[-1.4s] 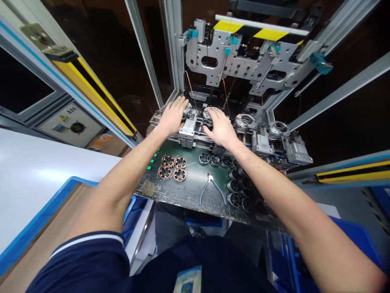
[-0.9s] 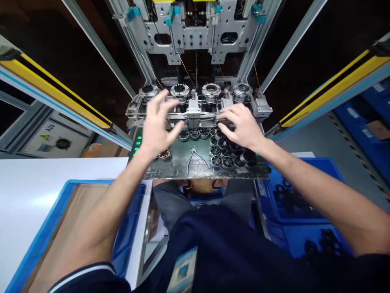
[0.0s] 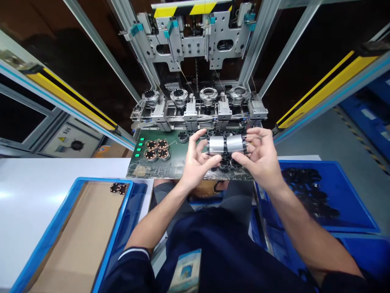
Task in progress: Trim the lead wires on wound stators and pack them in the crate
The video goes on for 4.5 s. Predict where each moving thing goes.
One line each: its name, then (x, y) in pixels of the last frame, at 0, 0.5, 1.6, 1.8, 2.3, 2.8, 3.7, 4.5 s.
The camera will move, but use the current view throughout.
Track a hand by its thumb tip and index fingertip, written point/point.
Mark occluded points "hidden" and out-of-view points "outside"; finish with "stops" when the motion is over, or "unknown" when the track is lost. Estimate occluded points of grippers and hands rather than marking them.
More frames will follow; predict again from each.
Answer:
unwound steel stator with black insulator: (216, 145) (209, 109) (209, 89) (208, 87) hidden hidden (208, 92) (208, 92)
unwound steel stator with black insulator: (236, 144) (243, 98) (241, 80) (241, 80) hidden hidden hidden hidden
left hand: (223, 156)/(206, 133) (216, 120)/(208, 99) (206, 96)/(209, 82) (207, 95)/(210, 82) (213, 102)/(210, 83) (218, 79)/(212, 89) (144, 78)/(144, 80) (155, 72)/(158, 73)
right hand: (233, 155)/(246, 132) (240, 118)/(244, 98) (237, 93)/(235, 85) (242, 91)/(236, 83) (231, 90)/(227, 82) (218, 82)/(221, 89) (220, 81)/(222, 87) (196, 71)/(196, 77)

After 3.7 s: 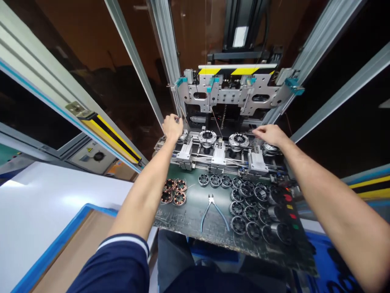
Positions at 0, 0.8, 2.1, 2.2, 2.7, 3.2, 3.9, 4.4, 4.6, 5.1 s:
copper-wound stator with lead wires: (166, 197) hidden outside outside outside outside outside outside outside outside
left hand: (178, 120)/(176, 121) (192, 123)/(193, 121) outside/(191, 290) outside outside outside outside outside outside outside
right hand: (253, 132)/(253, 135) (233, 126)/(231, 129) (311, 254)/(301, 236) (317, 286)/(305, 266) outside outside unknown

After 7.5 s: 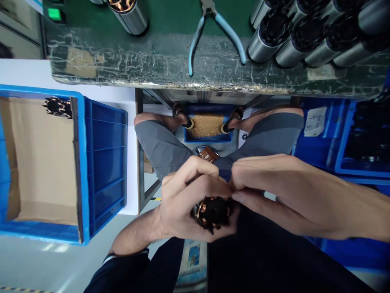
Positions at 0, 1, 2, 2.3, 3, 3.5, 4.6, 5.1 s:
copper-wound stator with lead wires: (213, 211) (226, 179) (245, 190) (240, 189) (165, 39) stops
copper-wound stator with lead wires: (129, 14) (129, 14) (129, 14) (129, 14) (129, 14) (65, 12) (174, 164) (220, 173)
left hand: (236, 204)/(227, 194) (244, 194)/(239, 174) (238, 188)/(245, 174) (245, 197)/(244, 180) (144, 32)/(115, 20) (89, 3)/(100, 18) (215, 188)/(203, 157) (236, 188)/(216, 152)
right hand: (238, 196)/(258, 203) (242, 186)/(256, 191) (281, 194)/(274, 187) (262, 192)/(265, 202) (234, 195)/(219, 186) unknown

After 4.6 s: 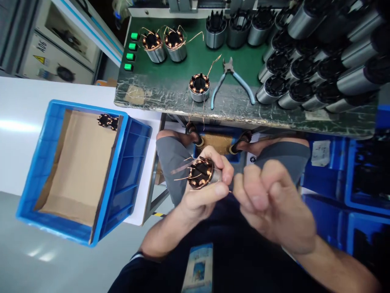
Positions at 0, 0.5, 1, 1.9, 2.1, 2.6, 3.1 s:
copper-wound stator with lead wires: (202, 173) (233, 186) (231, 193) (220, 181) (217, 171) (212, 176) (221, 180)
left hand: (233, 192)/(222, 171) (245, 201)/(231, 169) (238, 204)/(240, 185) (225, 176)/(230, 175) (216, 165)/(220, 172) (222, 168)/(217, 174) (239, 191)/(229, 160)
right hand: (270, 198)/(268, 212) (249, 197)/(251, 191) (239, 202)/(248, 211) (252, 219)/(270, 234) (227, 179)/(240, 198) (222, 190)/(236, 206) (251, 184)/(247, 182)

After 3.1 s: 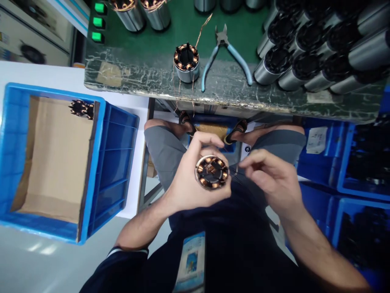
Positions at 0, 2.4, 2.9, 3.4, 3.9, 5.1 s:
copper-wound stator with lead wires: (211, 172) (220, 186) (222, 203) (238, 187) (232, 202) (202, 164)
left hand: (232, 183)/(220, 149) (234, 196)/(231, 184) (232, 202)/(231, 192) (208, 182)/(219, 209) (242, 212)/(244, 203) (206, 165)/(207, 154)
right hand: (245, 175)/(241, 172) (246, 181)/(242, 181) (234, 193)/(241, 199) (247, 193)/(262, 204) (263, 223)/(253, 209) (262, 182)/(252, 162)

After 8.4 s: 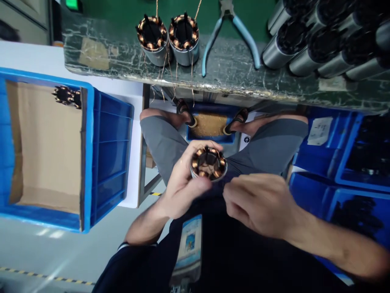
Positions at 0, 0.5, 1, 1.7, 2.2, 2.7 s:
copper-wound stator with lead wires: (208, 164) (205, 159) (190, 155) (207, 195) (216, 188) (211, 181)
left hand: (208, 178)/(218, 149) (217, 178)/(211, 150) (220, 165)/(206, 149) (251, 209)/(209, 156) (244, 205)/(224, 164) (253, 213)/(221, 170)
right hand: (227, 190)/(232, 203) (216, 194)/(234, 209) (216, 184)/(228, 193) (249, 155)/(238, 157) (230, 171)/(237, 165) (249, 194)/(243, 189)

